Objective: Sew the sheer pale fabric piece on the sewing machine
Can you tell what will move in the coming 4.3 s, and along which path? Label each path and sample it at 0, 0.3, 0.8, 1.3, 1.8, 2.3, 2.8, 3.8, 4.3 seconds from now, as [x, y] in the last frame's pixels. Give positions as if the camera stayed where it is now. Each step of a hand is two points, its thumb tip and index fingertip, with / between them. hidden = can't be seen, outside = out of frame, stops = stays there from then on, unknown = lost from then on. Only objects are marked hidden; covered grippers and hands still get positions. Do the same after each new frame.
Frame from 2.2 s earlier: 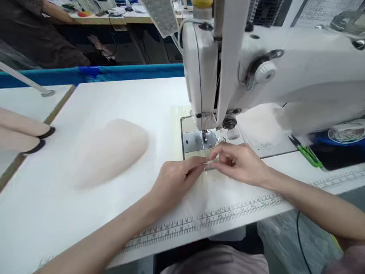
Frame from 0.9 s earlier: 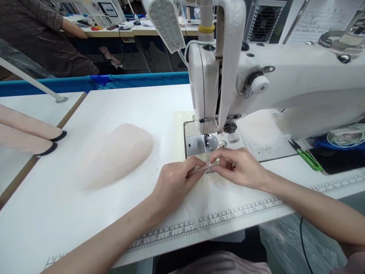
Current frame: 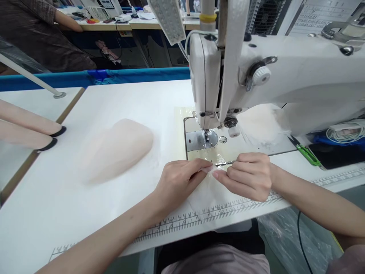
sheer pale fabric piece: [209, 181] [208, 170] [210, 160] [210, 161] [210, 159] [212, 158] [212, 154] [212, 152] [212, 159]
left hand: [208, 166]/[210, 168] [204, 163]/[203, 158] [211, 174]/[214, 166] [211, 174]/[213, 164] [208, 165]/[212, 155] [209, 166]/[211, 152] [209, 161]/[210, 148] [207, 158]/[211, 147] [201, 169]/[203, 170]
right hand: [219, 175]/[220, 183] [213, 156]/[210, 159] [213, 151]/[210, 150] [207, 150]/[200, 142] [218, 152]/[208, 147] [224, 149]/[214, 144] [224, 145]/[214, 139] [228, 142]/[216, 136] [226, 163]/[225, 167]

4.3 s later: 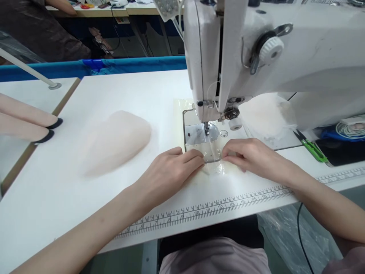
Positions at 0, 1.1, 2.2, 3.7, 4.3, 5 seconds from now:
sheer pale fabric piece: [212, 153] [212, 153] [209, 141] [207, 140] stops
left hand: [199, 164]/[202, 165] [206, 165]/[213, 158] [202, 146]/[210, 140] [201, 146]/[209, 139] [200, 150]/[210, 143] [201, 146]/[209, 138]
right hand: [226, 157]/[225, 162] [221, 154]/[216, 159] [217, 140]/[213, 140] [215, 141]/[212, 145] [214, 144]/[211, 145] [214, 141]/[209, 138]

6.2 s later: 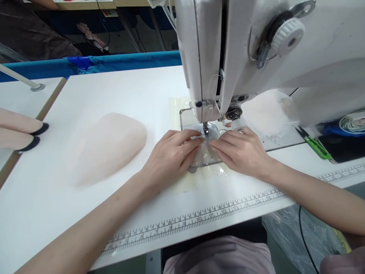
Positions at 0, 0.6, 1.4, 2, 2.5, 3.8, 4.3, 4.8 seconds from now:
sheer pale fabric piece: [205, 145] [208, 144] [207, 142] [207, 148] [207, 147] [207, 143] [207, 138] [206, 134]
left hand: [198, 147]/[205, 141] [211, 159]/[211, 144] [212, 161]/[212, 142] [206, 163]/[212, 150] [203, 165]/[212, 154] [209, 163]/[208, 149] [206, 158]/[205, 141] [205, 150]/[204, 132]
right hand: [218, 144]/[214, 147] [216, 140]/[211, 134] [217, 141]/[211, 135] [218, 155]/[213, 155] [217, 158]/[214, 162] [217, 149]/[212, 148] [214, 148]/[211, 146] [214, 146]/[210, 137]

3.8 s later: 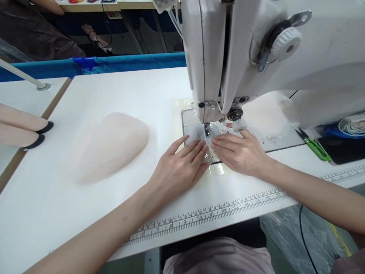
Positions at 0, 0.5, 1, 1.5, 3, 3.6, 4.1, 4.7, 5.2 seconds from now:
sheer pale fabric piece: [208, 143] [208, 138] [207, 134] [202, 135] [209, 172] [210, 172] [211, 176] stops
left hand: [209, 163]/[209, 149] [207, 157]/[206, 141] [206, 149]/[205, 132] [206, 157]/[201, 148] [211, 162]/[205, 161] [205, 159]/[210, 157] [206, 160]/[211, 156] [207, 161]/[206, 166] [207, 164]/[213, 155]
right hand: [217, 149]/[213, 148] [214, 148]/[212, 146] [215, 146]/[211, 137] [221, 147]/[205, 144] [211, 161]/[211, 161] [214, 163]/[211, 154] [217, 164]/[212, 160] [218, 164]/[212, 160] [221, 167]/[216, 169]

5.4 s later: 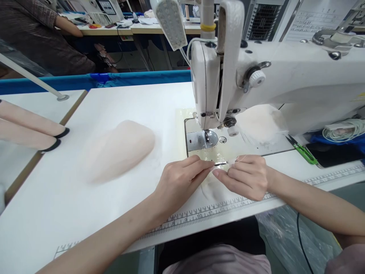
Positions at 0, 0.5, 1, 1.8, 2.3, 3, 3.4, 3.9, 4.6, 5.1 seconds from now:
sheer pale fabric piece: [213, 179] [211, 172] [212, 159] [211, 152] [212, 153] [214, 153] stops
left hand: [211, 167]/[215, 166] [204, 164]/[206, 166] [211, 171]/[214, 163] [212, 171]/[212, 161] [212, 172]/[211, 160] [212, 169]/[211, 158] [211, 163]/[212, 152] [210, 159]/[211, 148] stops
right hand: [219, 173]/[222, 180] [214, 157]/[214, 161] [213, 148]/[212, 147] [209, 141]/[211, 142] [208, 144]/[211, 145] [226, 145]/[226, 146] [221, 150]/[212, 144] [223, 146]/[211, 139] [223, 146]/[211, 137] [225, 143]/[214, 141]

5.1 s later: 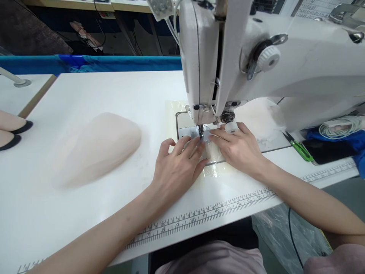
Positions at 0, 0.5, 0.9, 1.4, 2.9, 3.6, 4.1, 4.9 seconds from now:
left hand: [204, 156]/[206, 144] [202, 146]/[208, 145] [202, 139]/[207, 148] [198, 160]/[209, 152] [200, 155]/[205, 146] [200, 151]/[206, 143] [202, 152]/[206, 142] [196, 150]/[201, 141]
right hand: [221, 141]/[209, 138] [219, 145]/[216, 149] [214, 141]/[211, 143] [216, 151]/[211, 155] [208, 152]/[206, 146] [208, 148]/[205, 139] [208, 145]/[206, 138] [217, 149]/[207, 151]

